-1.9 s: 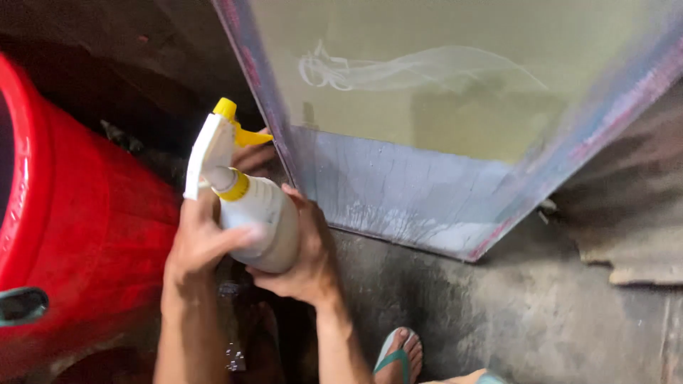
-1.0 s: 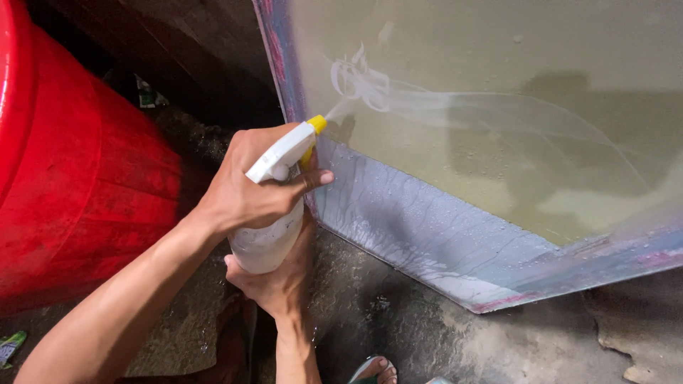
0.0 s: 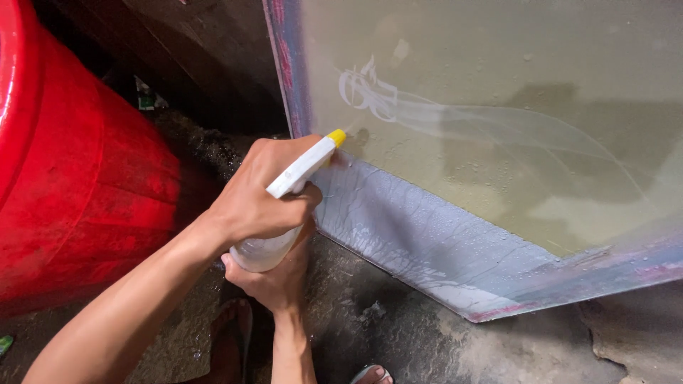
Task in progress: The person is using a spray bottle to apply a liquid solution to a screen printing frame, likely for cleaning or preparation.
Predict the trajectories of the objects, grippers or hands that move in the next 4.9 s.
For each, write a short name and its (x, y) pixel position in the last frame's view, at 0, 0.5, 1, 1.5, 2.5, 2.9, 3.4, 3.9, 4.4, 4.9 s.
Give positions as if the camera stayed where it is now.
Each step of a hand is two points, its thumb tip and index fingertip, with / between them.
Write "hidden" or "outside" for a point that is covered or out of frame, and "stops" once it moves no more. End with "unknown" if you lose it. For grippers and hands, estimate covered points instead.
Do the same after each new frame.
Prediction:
white spray bottle with yellow nozzle: (273, 212) (277, 215) (274, 217) (275, 219) (278, 219) (274, 217) (273, 219) (280, 219) (285, 214) (292, 203)
left hand: (308, 198)/(313, 192) (336, 211)/(332, 169) (326, 197)/(320, 184) (328, 191)/(312, 186) (327, 189)/(314, 184) (325, 187)/(313, 175) (318, 191)/(304, 180) (331, 184)/(315, 178) (337, 180)/(319, 165) (335, 164)/(318, 158)
right hand: (230, 259)/(287, 203) (235, 262)/(304, 205) (239, 270)/(296, 209) (237, 269)/(299, 204) (240, 273)/(299, 203) (239, 273)/(298, 194) (237, 277)/(294, 199) (243, 274)/(303, 198) (244, 275)/(302, 197) (242, 256)/(305, 189)

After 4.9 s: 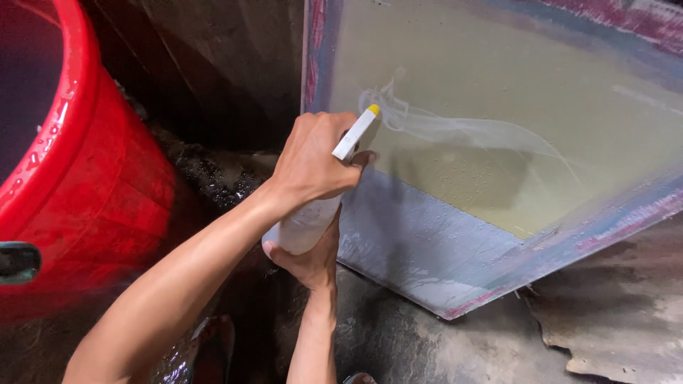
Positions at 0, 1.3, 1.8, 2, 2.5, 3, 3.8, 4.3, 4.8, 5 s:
white spray bottle with yellow nozzle: (318, 194) (313, 195) (314, 199) (313, 198) (314, 202) (314, 209) (349, 223) (352, 227) (350, 238) (349, 237)
left hand: (362, 158)/(350, 153) (352, 162)/(343, 148) (357, 168)/(344, 151) (352, 165)/(342, 155) (361, 172)/(343, 153) (359, 180)/(336, 167) (347, 291)/(351, 220) (351, 299)/(356, 232) (354, 314)/(359, 244) (357, 311)/(361, 244)
right hand: (266, 246)/(321, 186) (263, 242)/(312, 193) (262, 243)/(311, 193) (262, 246)/(313, 194) (269, 247)/(306, 195) (263, 255)/(313, 205) (337, 193)/(375, 175) (354, 194)/(365, 180) (346, 207)/(356, 199) (346, 209)/(353, 204)

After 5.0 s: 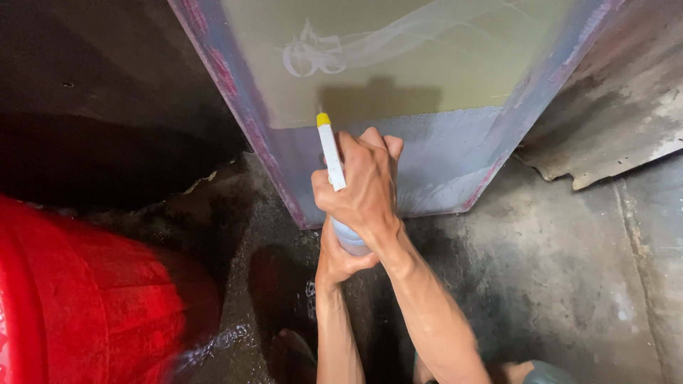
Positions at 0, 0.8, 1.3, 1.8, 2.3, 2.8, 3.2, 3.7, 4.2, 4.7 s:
white spray bottle with yellow nozzle: (347, 202) (339, 180) (340, 180) (340, 181) (337, 181) (334, 181) (328, 180) (322, 183) stops
left hand: (392, 258)/(359, 200) (383, 241)/(356, 186) (383, 243)/(354, 187) (382, 244)/(354, 188) (378, 243)/(351, 188) (379, 243)/(352, 190) (380, 243)/(350, 190) (371, 246)/(342, 193) (369, 245)/(344, 193) (373, 247)/(349, 196)
right hand: (329, 179)/(333, 170) (324, 147)/(332, 143) (326, 146)/(332, 141) (324, 150)/(330, 143) (322, 152)/(329, 146) (317, 152)/(326, 147) (311, 151)/(319, 142) (303, 156)/(311, 149) (300, 146)/(309, 138) (304, 150)/(312, 144)

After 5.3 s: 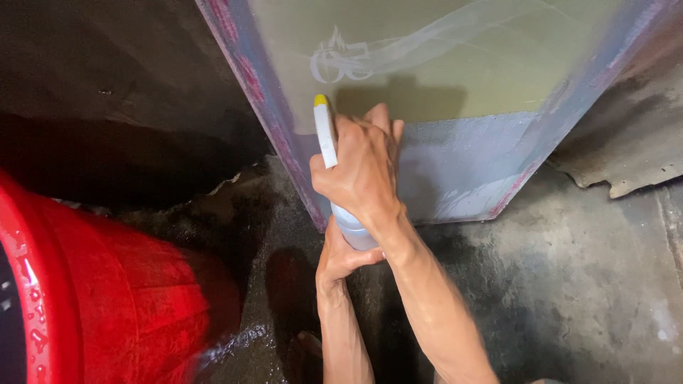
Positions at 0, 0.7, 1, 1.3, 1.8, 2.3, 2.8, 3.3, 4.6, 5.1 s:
white spray bottle with yellow nozzle: (346, 192) (349, 193) (350, 194) (352, 194) (350, 195) (349, 194) (348, 198) (348, 196) (305, 228) (325, 215)
left hand: (397, 255)/(371, 202) (392, 259)/(366, 199) (392, 261)/(366, 203) (392, 262)/(366, 203) (393, 262)/(366, 200) (391, 260)/(366, 201) (389, 262)/(365, 204) (388, 263)/(362, 202) (342, 289)/(327, 222) (357, 176)/(329, 144)
right hand: (328, 161)/(337, 155) (332, 165)/(341, 157) (333, 164)/(341, 158) (333, 165)/(341, 156) (331, 165)/(342, 162) (331, 164)/(339, 153) (329, 168)/(338, 160) (330, 168)/(338, 155) (329, 308)/(346, 208) (320, 277)/(354, 214)

